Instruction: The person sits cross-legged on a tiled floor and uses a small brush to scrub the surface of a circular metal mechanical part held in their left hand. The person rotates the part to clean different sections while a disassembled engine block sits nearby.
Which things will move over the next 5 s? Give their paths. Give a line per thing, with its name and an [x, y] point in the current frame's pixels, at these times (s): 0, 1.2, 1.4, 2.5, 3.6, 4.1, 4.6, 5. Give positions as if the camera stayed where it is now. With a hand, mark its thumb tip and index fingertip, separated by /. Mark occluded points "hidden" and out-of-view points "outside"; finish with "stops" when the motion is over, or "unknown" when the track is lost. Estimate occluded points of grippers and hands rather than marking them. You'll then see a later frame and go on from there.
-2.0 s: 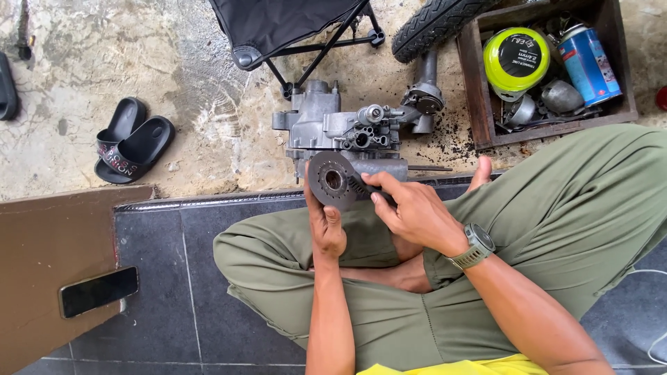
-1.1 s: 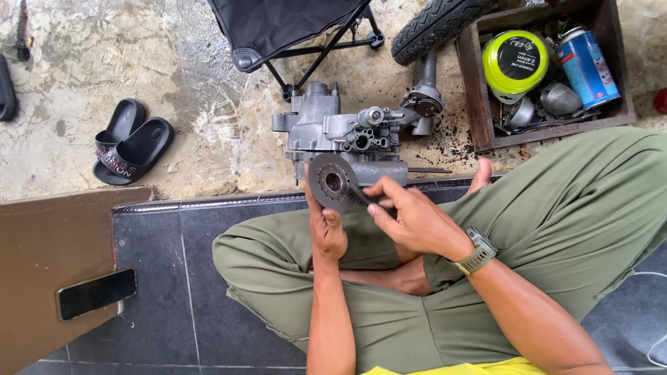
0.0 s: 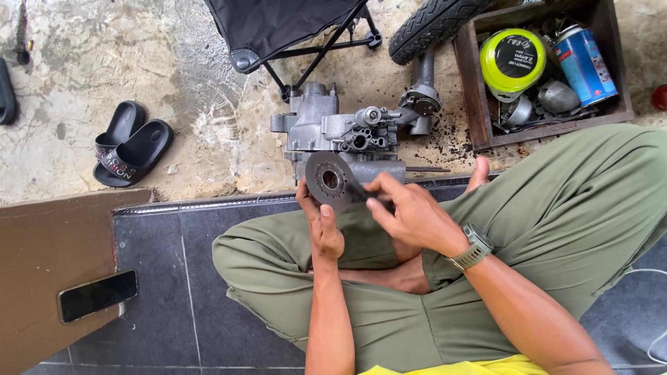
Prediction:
left hand: [319, 209]/[307, 174] [331, 207]/[306, 175] [333, 205]/[306, 174] [339, 206]/[309, 173] [327, 208]/[308, 171] [327, 206]/[309, 166] [320, 207]/[307, 169] [330, 206]/[301, 168]

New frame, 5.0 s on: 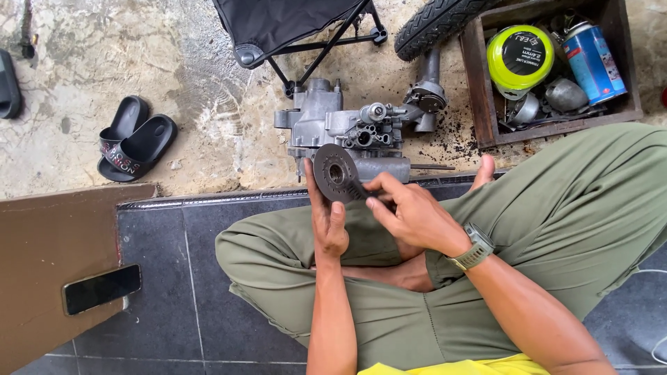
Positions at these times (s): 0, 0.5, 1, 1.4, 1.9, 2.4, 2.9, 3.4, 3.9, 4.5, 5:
right hand: [373, 206]/[366, 192] [371, 210]/[364, 203] [370, 209]/[367, 197] [372, 208]/[366, 199] [370, 211]/[363, 205] [371, 212]/[368, 203] [375, 200]/[372, 191] [371, 206]/[369, 195] [371, 214]/[366, 205] [371, 212]/[366, 204] [372, 204]/[370, 196]

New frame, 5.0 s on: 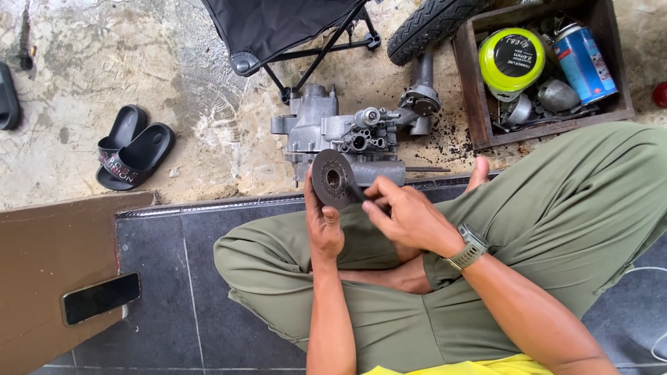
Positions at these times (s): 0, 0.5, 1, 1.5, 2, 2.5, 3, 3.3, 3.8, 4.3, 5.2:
right hand: [368, 206]/[366, 199] [371, 203]/[369, 197] [369, 216]/[365, 206] [368, 218]/[363, 209] [368, 210]/[366, 202] [369, 207]/[366, 200] [367, 217]/[362, 211] [365, 214]/[360, 211] [368, 212]/[364, 207] [367, 200]/[366, 196] [368, 205]/[354, 190]

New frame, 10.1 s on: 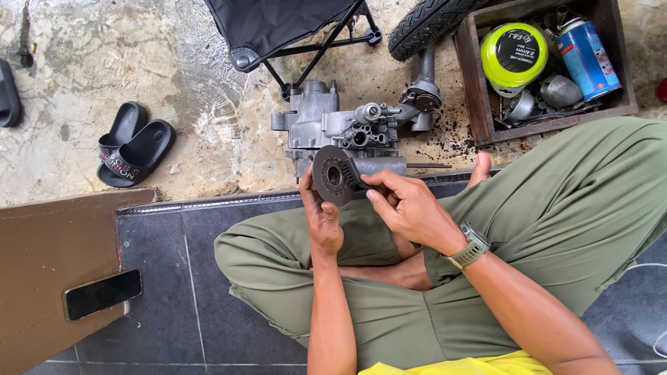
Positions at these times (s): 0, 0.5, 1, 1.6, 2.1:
small black brush: [363, 182] [362, 179] [363, 177] [358, 171] [362, 168]
right hand: [375, 194]/[364, 186] [374, 195]/[362, 173] [386, 195]/[363, 171] [378, 190]/[361, 167] [378, 185]/[364, 164]

